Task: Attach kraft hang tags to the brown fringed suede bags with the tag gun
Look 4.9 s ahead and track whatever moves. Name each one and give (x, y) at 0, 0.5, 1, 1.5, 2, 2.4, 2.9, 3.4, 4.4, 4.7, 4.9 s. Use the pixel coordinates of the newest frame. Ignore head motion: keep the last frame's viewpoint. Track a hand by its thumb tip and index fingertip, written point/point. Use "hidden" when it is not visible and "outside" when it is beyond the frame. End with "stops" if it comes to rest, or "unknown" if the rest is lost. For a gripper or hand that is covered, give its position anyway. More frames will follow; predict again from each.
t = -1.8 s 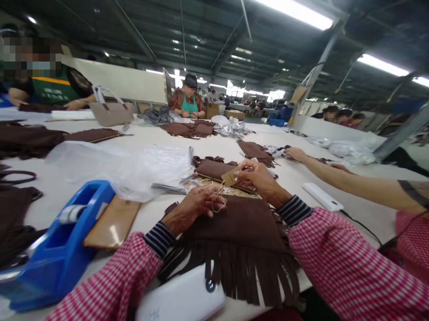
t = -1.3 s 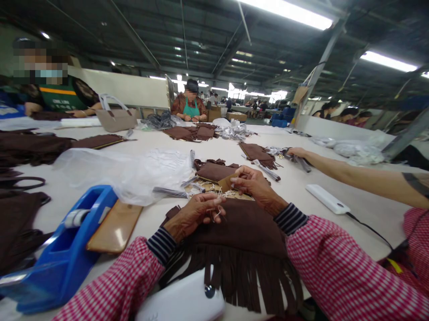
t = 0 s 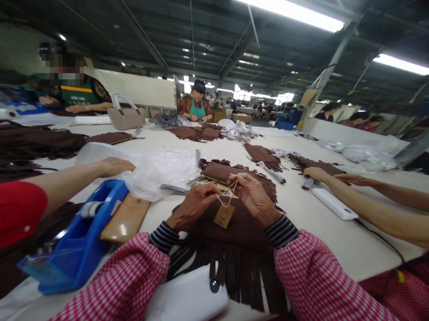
brown fringed suede bag: (231, 230) (227, 223) (214, 221) (215, 221) (214, 221) (214, 221) (214, 221) (212, 220) stops
kraft hang tag with string: (224, 215) hidden hidden hidden hidden hidden hidden hidden (199, 205) stops
left hand: (219, 195)/(222, 198) (194, 196)/(189, 205) (200, 192)/(198, 196) (200, 191)/(197, 192) (200, 187)/(198, 190) (200, 187)/(198, 191) (201, 195)/(200, 190) (195, 191)/(197, 188) (197, 183)/(197, 187) stops
right hand: (237, 176)/(237, 179) (224, 192)/(227, 196) (210, 189)/(209, 190) (206, 190)/(205, 192) (206, 189)/(203, 191) (205, 190)/(203, 191) (205, 191)/(202, 192) (205, 190)/(202, 190) (198, 180)/(199, 186) stops

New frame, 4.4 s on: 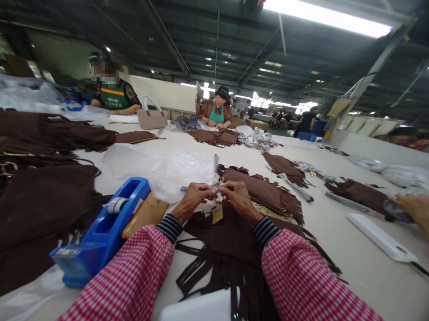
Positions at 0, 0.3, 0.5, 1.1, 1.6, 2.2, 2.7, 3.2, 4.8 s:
brown fringed suede bag: (233, 235) (234, 236) (233, 236) (232, 235) (236, 237) (229, 233) (241, 235) (258, 244) hidden
kraft hang tag with string: (217, 214) (218, 215) (217, 215) (219, 213) hidden hidden (211, 196) (201, 214) hidden
left hand: (218, 190)/(217, 194) (217, 190)/(216, 193) (219, 192)/(219, 194) (215, 188)/(215, 191) (212, 186)/(212, 188) (215, 196)/(220, 195) (210, 192)/(217, 184) (199, 188)/(195, 188) (196, 139)/(194, 141)
right hand: (219, 187)/(219, 194) (220, 188)/(220, 195) (220, 186)/(219, 193) (225, 196)/(221, 195) (222, 207)/(216, 208) (217, 193)/(218, 186) (231, 199)/(227, 191) (324, 254)/(320, 258) (308, 267)/(304, 268)

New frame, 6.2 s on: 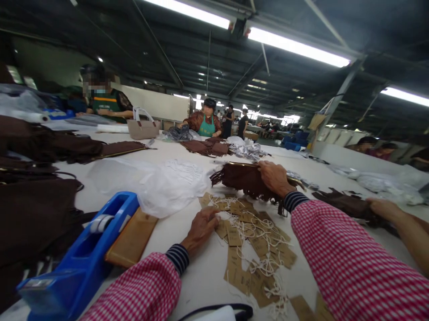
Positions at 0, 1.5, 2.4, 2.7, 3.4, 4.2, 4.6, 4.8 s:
brown fringed suede bag: (245, 177) (261, 267) (234, 260) (234, 260) (234, 260) (229, 258) stops
left hand: (219, 217)/(221, 213) (239, 245)/(241, 233) (188, 213)/(194, 214) (193, 208)/(200, 206) (212, 202)/(211, 206) (216, 217)/(216, 214) (217, 213)/(216, 208) (217, 216)/(218, 215)
right hand: (260, 169)/(260, 169) (259, 218)/(259, 219) (230, 224)/(228, 225) (226, 230)/(223, 228) (227, 233)/(223, 234) (228, 227)/(224, 225) stops

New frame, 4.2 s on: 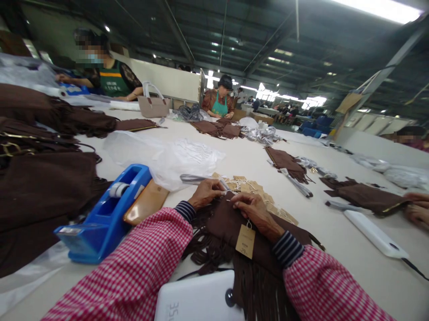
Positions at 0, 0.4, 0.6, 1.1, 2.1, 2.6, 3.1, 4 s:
kraft hang tag with string: (245, 241) (246, 241) (246, 242) (246, 240) (245, 231) (243, 226) stops
left hand: (224, 195)/(224, 193) (225, 192)/(224, 187) (225, 194)/(226, 194) (226, 192)/(225, 186) (224, 189)/(228, 190) (223, 186)/(224, 187) (223, 191)/(225, 190) (221, 189)/(224, 191)
right hand: (236, 205)/(231, 203) (236, 203)/(233, 201) (236, 204)/(232, 202) (237, 200)/(234, 199) (232, 192)/(228, 191) (234, 192)/(228, 192) stops

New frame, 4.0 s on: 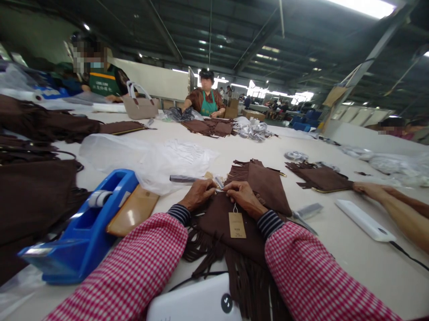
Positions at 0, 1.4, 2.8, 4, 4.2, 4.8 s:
left hand: (214, 189)/(217, 190) (209, 182)/(206, 191) (217, 180)/(216, 175) (217, 182)/(216, 174) (217, 182)/(216, 175) (218, 177)/(215, 177)

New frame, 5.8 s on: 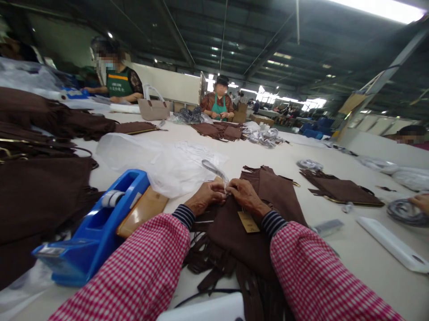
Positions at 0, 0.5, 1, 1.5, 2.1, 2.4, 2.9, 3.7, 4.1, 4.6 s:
left hand: (228, 196)/(227, 190) (225, 195)/(225, 202) (226, 191)/(226, 195) (228, 188)/(226, 194) (227, 188)/(225, 193) (228, 188)/(225, 193) (230, 190)/(226, 194) (229, 190)/(225, 194) (226, 193)/(225, 196) (231, 195)/(226, 188)
right hand: (228, 188)/(228, 192) (229, 189)/(229, 195) (234, 188)/(229, 190) (237, 185)/(235, 189) (234, 190)/(231, 191) (235, 193)/(229, 193) (234, 192)/(232, 193) (231, 193)/(229, 195) (229, 195)/(228, 194) (233, 193)/(233, 195)

